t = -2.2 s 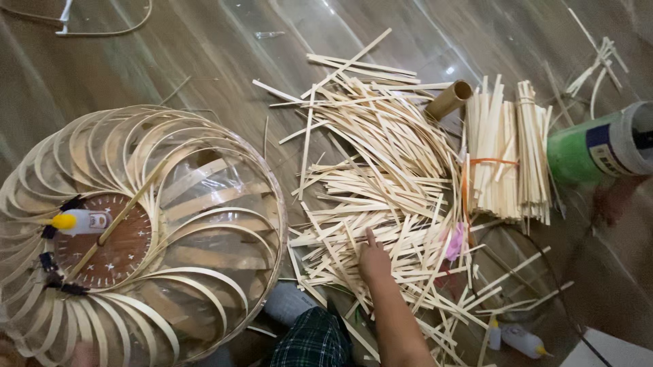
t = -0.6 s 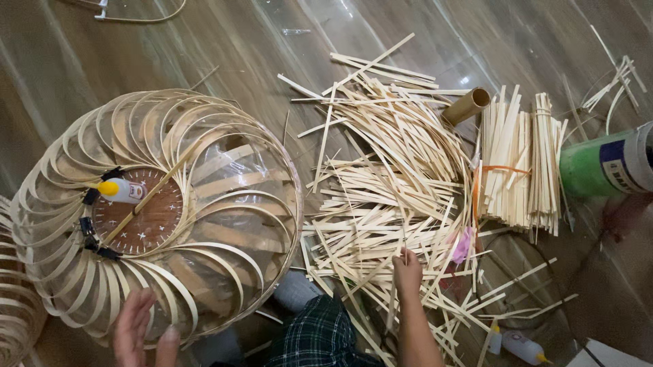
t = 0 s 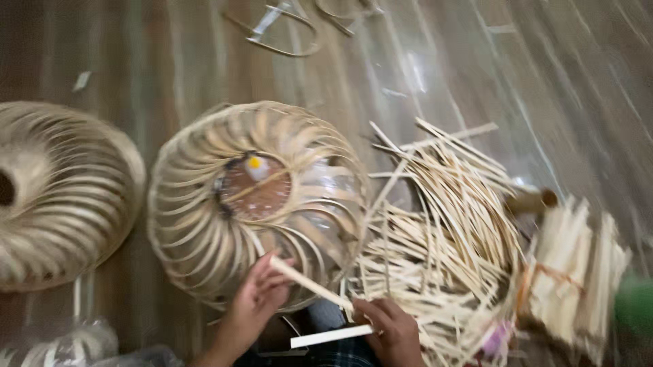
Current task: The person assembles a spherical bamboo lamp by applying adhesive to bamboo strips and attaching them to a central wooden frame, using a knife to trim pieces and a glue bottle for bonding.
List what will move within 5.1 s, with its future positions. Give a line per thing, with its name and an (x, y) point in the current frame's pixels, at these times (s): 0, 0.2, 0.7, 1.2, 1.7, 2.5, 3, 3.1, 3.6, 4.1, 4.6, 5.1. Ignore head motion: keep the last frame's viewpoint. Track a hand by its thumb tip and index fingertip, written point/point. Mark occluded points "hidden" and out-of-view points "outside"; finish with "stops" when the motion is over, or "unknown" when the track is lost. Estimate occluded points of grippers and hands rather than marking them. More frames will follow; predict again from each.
thin bamboo strip: (312, 284) (304, 286) (301, 285) (288, 265) (282, 250) (284, 252) (281, 254) (263, 256) (275, 267) (278, 267) (274, 269) (280, 269)
thin bamboo strip: (332, 335) (329, 333) (329, 313) (294, 305) (284, 294) (295, 298) (294, 289) (289, 274) (313, 252) (297, 252) (291, 253) (286, 262)
left hand: (278, 288)/(278, 257) (274, 282)/(284, 268) (276, 289)/(280, 269) (258, 288)/(250, 257) (259, 286)/(253, 262) (257, 281)/(253, 260) (253, 281)/(249, 258) (253, 282)/(250, 256) (258, 280)/(252, 250) (260, 279)/(254, 250) (258, 279)/(253, 248) (263, 272)/(254, 246)
right hand: (363, 323)/(360, 302) (352, 322)/(349, 298) (340, 301)/(334, 288) (320, 287)/(311, 269) (307, 275)/(298, 258) (316, 274)/(305, 260) (309, 280)/(305, 255) (319, 278)/(313, 258) (354, 265)/(350, 254) (330, 268)/(317, 253) (316, 270)/(306, 254) (297, 247)/(299, 227)

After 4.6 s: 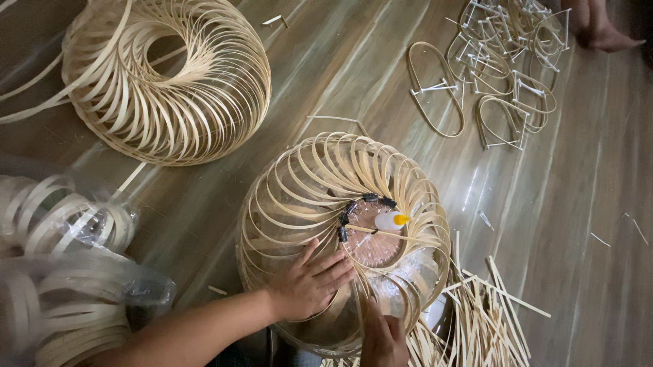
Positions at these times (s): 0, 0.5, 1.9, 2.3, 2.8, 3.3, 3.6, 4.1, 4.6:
white glue bottle with yellow cap: (391, 220) (391, 220) (382, 299) (377, 294) (377, 292) (386, 295) (383, 291) (382, 291) (378, 287)
thin bamboo strip: (359, 301) (362, 305) (361, 321) stops
thin bamboo strip: (369, 294) (371, 303) (369, 317) (368, 317) (367, 317) (374, 307) (373, 307) stops
right hand: (369, 320)/(373, 302) (378, 293)/(390, 278) (373, 305)/(393, 290) (368, 296)/(387, 282) (368, 293)/(386, 279) (377, 295)/(396, 285) (375, 292)/(393, 282) (375, 290)/(391, 279) (370, 286)/(388, 276)

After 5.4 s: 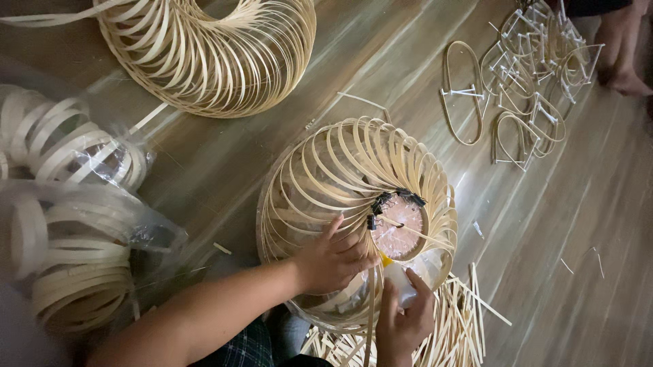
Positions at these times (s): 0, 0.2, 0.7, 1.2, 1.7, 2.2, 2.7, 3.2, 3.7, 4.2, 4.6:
white glue bottle with yellow cap: (397, 280) (396, 277) (401, 283) (404, 287) (400, 282) (406, 277) (405, 273) (406, 280) (439, 261) (437, 230) (418, 222)
thin bamboo strip: (370, 311) (370, 309) (370, 309) (370, 309) (371, 309) (371, 309) (370, 307) (370, 310) (370, 302) (371, 297) (370, 297)
right hand: (390, 281)/(410, 273) (388, 278)/(408, 271) (394, 284)/(413, 276) (397, 287)/(416, 280) (394, 281)/(412, 273) (397, 276)/(419, 269) (399, 269)/(417, 264) (401, 277)/(418, 270) (439, 273)/(440, 259) (422, 240)/(430, 228) (405, 226)/(428, 222)

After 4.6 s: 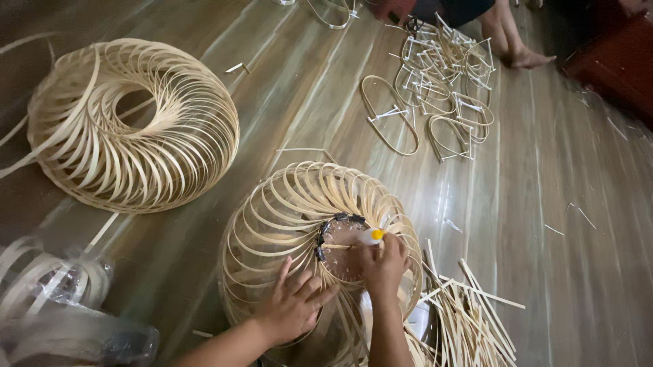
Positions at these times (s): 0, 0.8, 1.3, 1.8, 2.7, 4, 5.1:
white glue bottle with yellow cap: (369, 238) (376, 204) stops
thin bamboo strip: (345, 326) (346, 321) (343, 304) (345, 314) (348, 326) (350, 323) (390, 316)
thin bamboo strip: (358, 324) (358, 321) (354, 305) (356, 314) (360, 322) (364, 321) (412, 310)
black binder clip: (357, 219) (362, 222) (360, 220) (366, 212) (328, 268) (349, 251) (349, 251)
round bamboo lamp frame with wooden hub: (322, 265) (322, 265) (322, 265) (322, 265) (322, 265) (326, 250) (342, 236)
left hand: (314, 313)/(335, 286) (318, 314)/(335, 289) (325, 313)/(337, 291) (323, 311)/(337, 286) (324, 306)/(339, 280) (320, 309)/(338, 289) (324, 316)/(324, 276)
right hand: (362, 246)/(381, 234) (369, 223)/(368, 214) (357, 235)/(364, 219) (372, 216)/(373, 212) (336, 272)/(341, 264) (365, 324)/(365, 318) outside

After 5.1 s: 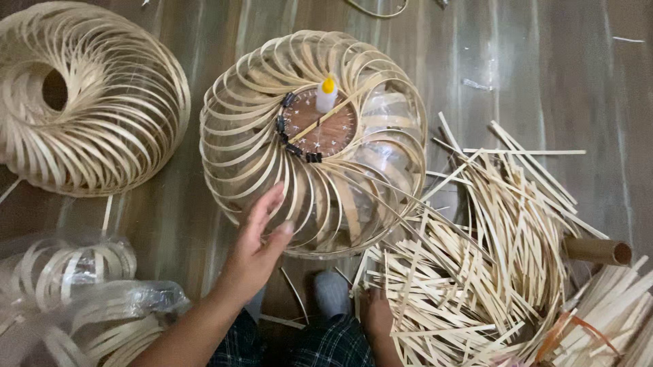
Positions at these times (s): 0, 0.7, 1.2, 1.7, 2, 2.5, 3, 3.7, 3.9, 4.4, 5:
thin bamboo strip: (393, 212) (393, 212) (393, 212) (393, 212) (393, 212) (393, 212) (367, 232) (317, 218) (319, 218) (319, 207) (324, 199)
dark knife with wooden handle: hidden hidden (398, 305) (256, 270) (210, 301) (205, 287) (220, 284) (227, 274) (224, 266) (219, 267) (256, 286)
left hand: (289, 227)/(280, 188) (254, 237)/(250, 202) (289, 267)/(293, 237) (224, 287)/(226, 258) (216, 308)/(213, 285) (219, 290)/(215, 268) (230, 286)/(227, 264) (238, 288)/(239, 270) (241, 282)/(240, 265) (235, 266)/(226, 248) (259, 291)/(259, 269)
right hand: (362, 296)/(368, 291) (361, 326)/(361, 327) (414, 316)/(420, 310) (350, 290)/(349, 278) (418, 282)/(435, 272) (417, 288)/(429, 265) (386, 335)/(377, 310) (302, 292)/(303, 285) (302, 280)/(298, 273) (293, 264)/(281, 253) (294, 269)/(285, 253)

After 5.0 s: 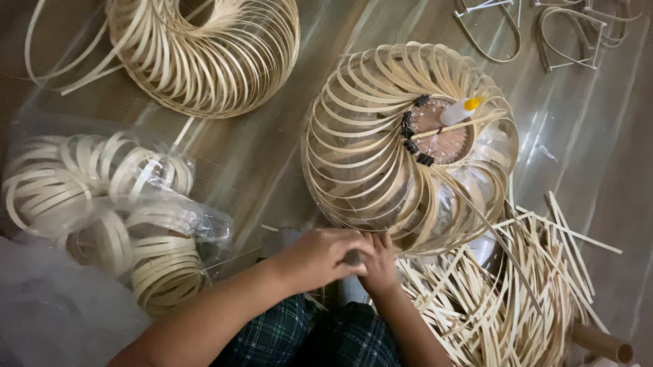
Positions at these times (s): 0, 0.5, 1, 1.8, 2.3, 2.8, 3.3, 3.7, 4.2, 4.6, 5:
thin bamboo strip: (488, 223) (488, 223) (488, 223) (460, 229) (429, 218) (431, 216) stops
dark knife with wooden handle: (352, 256) (315, 223) (343, 246) (347, 250) (343, 251) (342, 250) (340, 248) (341, 247) (341, 248) (335, 273) (405, 289)
left hand: (355, 261)/(357, 242) (334, 230)/(331, 215) (357, 264)/(358, 245) (355, 276)/(357, 260) (349, 276)/(352, 257) (348, 275)/(350, 256) (349, 274)/(351, 256) (348, 274)/(352, 255) (349, 275)/(351, 257) (352, 289)/(355, 275) (332, 268)/(357, 239)
right hand: (357, 257)/(354, 240) (361, 255)/(356, 238) (356, 257)/(352, 240) (455, 285)/(464, 275) (394, 254)/(397, 253) (386, 249)/(389, 249) (387, 249)/(390, 249) (386, 250)/(389, 248) (381, 251)/(385, 253) (366, 287)/(377, 262) (397, 301)/(397, 292)

